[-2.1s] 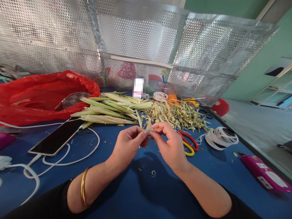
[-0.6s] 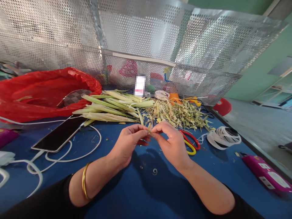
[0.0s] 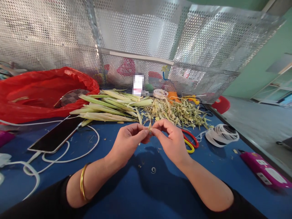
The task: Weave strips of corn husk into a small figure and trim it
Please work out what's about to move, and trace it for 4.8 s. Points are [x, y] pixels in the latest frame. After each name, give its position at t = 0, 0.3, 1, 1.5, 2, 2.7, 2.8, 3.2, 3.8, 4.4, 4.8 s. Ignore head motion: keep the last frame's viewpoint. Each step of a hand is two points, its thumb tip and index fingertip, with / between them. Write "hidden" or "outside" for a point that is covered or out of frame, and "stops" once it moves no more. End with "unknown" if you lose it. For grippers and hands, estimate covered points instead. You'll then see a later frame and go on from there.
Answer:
red and yellow handled scissors: [187, 139] [187, 139] [187, 139] [187, 139] [187, 139] [187, 139] [187, 139] [187, 139] [187, 139] [187, 139] [181, 133]
small folded corn husk strip: [150, 128] [148, 128] [148, 131] [149, 130] [149, 127] [149, 128] [149, 128] [149, 128] [148, 127] [150, 135] [151, 133]
left hand: [151, 130]/[149, 135] [150, 130]/[148, 134] [150, 129]/[149, 134] [151, 133]/[152, 135] [150, 128]/[149, 134] [149, 128]/[148, 132] [149, 128]/[148, 133] [148, 126]/[147, 132] [147, 126]/[143, 131] [152, 133]/[150, 139] [153, 133]/[149, 135]
right hand: [153, 129]/[153, 130] [153, 130]/[151, 132] [151, 131]/[152, 136] [153, 130]/[151, 131] [153, 129]/[151, 130] [152, 130]/[152, 133] [152, 131]/[152, 134] [150, 130]/[150, 130] [158, 123]/[154, 126] [152, 134]/[153, 138] [183, 135]/[181, 133]

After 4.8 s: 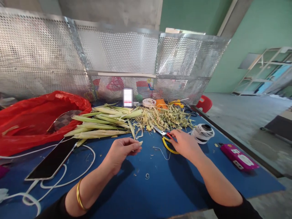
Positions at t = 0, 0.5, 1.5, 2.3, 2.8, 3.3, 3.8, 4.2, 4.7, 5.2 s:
red and yellow handled scissors: [167, 139] [166, 136] [169, 141] [189, 134] [221, 172] [226, 172] [212, 161] [206, 154] [201, 156] [189, 152]
small folded corn husk strip: [141, 144] [146, 138] [151, 129] [146, 122] [167, 166] [167, 159] [165, 158] [166, 163] [166, 164] [164, 158]
left hand: [142, 144]/[140, 146] [148, 137]/[145, 138] [151, 128]/[149, 127] [147, 121]/[145, 123] [166, 165]/[166, 168] [168, 159]/[166, 161] [168, 160]/[164, 160] [166, 164]/[165, 167] [166, 164]/[164, 167] [166, 160]/[163, 162]
right hand: [170, 140]/[169, 137] [176, 144]/[169, 129] [164, 145]/[163, 134] [188, 137]/[181, 126] [218, 164]/[201, 158] [218, 163]/[212, 164] [201, 151]/[200, 157] [194, 144]/[197, 153] [192, 147]/[194, 156] [187, 151]/[189, 150]

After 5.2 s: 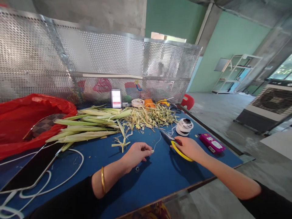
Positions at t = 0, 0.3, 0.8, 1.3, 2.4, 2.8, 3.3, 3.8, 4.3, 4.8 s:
small folded corn husk strip: [152, 151] [138, 141] [116, 134] [112, 133] [125, 143] [124, 141] hidden hidden hidden hidden
cross-shaped corn husk figure: [122, 144] [122, 144] [122, 144] [124, 138] [123, 142] [123, 140] [122, 141] [124, 143] [123, 143] [124, 146]
left hand: [154, 153]/[151, 155] [139, 142]/[137, 144] [117, 134]/[115, 137] [114, 134]/[114, 136] [126, 143]/[126, 146] [124, 141]/[125, 142] [124, 142]/[119, 139] [129, 147]/[126, 140] [127, 144]/[125, 145] [128, 144]/[129, 147]
right hand: [173, 144]/[175, 143] [172, 141]/[172, 139] [136, 143]/[134, 140] [128, 135]/[129, 140] [127, 144]/[125, 145] [130, 139]/[131, 141] [127, 142]/[128, 143] [127, 144]/[128, 145] [126, 143]/[126, 146] [129, 142]/[129, 146]

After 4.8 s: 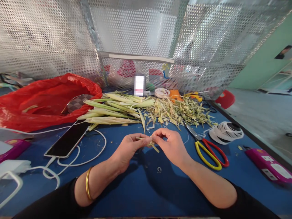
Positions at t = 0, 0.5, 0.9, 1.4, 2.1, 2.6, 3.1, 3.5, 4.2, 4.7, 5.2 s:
cross-shaped corn husk figure: [150, 142] [148, 141] [148, 142] [150, 141] [150, 145] [150, 150] [149, 147] [149, 145] [147, 141] [150, 145] [153, 151]
length of thin white thread: [187, 141] [187, 141] [187, 141] [187, 141] [187, 141] [187, 141] [187, 141] [187, 141] [187, 141] [168, 150] [161, 146]
left hand: [153, 140]/[152, 142] [151, 140]/[149, 141] [151, 141]/[149, 142] [152, 140]/[151, 141] [153, 143]/[153, 146] [154, 147]/[152, 150] [154, 147]/[153, 148] [153, 145]/[152, 147] [151, 139]/[150, 143] [154, 142]/[154, 146] [158, 149]/[160, 150]
right hand: [153, 136]/[153, 141] [151, 136]/[151, 141] [152, 138]/[149, 138] [154, 138]/[151, 140] [154, 139]/[154, 145] [154, 143]/[156, 147] [153, 144]/[155, 148] [153, 142]/[155, 146] [164, 131]/[163, 132] [175, 151]/[173, 155] [158, 143]/[159, 146]

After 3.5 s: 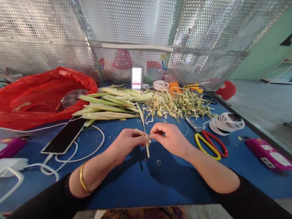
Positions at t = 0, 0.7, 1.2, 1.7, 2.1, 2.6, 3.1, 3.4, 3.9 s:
cross-shaped corn husk figure: [147, 139] [145, 135] [148, 138] [151, 144] [145, 135] [149, 142] [149, 139] [147, 136] [146, 136]
length of thin white thread: [187, 133] [187, 133] [167, 143] [160, 139] [152, 135] [152, 140] [151, 138] [150, 137] [146, 140]
left hand: [151, 139]/[151, 141] [149, 133]/[149, 137] [152, 136]/[153, 140] [156, 143]/[159, 143] [149, 133]/[149, 136] [155, 141]/[154, 145] [154, 138]/[152, 138] [151, 134]/[150, 133] [149, 135]/[149, 136]
right hand: [151, 136]/[153, 139] [163, 125]/[162, 125] [174, 144]/[172, 148] [156, 137]/[158, 140] [157, 135]/[158, 139] [154, 135]/[153, 140] [152, 134]/[155, 139] [153, 137]/[157, 142] [150, 150]/[155, 158]

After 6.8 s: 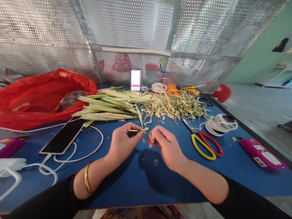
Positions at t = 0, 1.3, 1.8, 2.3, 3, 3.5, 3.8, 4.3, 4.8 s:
cross-shaped corn husk figure: [143, 131] [146, 134] [144, 136] [149, 140] [146, 151] [145, 158] stops
length of thin white thread: [147, 134] [148, 136] hidden hidden [148, 148] [145, 150] [143, 152] [148, 146] [151, 147]
left hand: [145, 132]/[142, 133] [144, 135]/[144, 136] [142, 137]/[144, 137] [144, 146]/[145, 147] [139, 149]/[147, 149] unknown
right hand: [153, 131]/[155, 142] [151, 138]/[155, 144] [149, 142]/[150, 149] [155, 137]/[155, 145] [155, 146]/[153, 151] [154, 159]/[150, 161] [154, 163]/[150, 161] [156, 154]/[155, 159] [154, 142]/[158, 152]

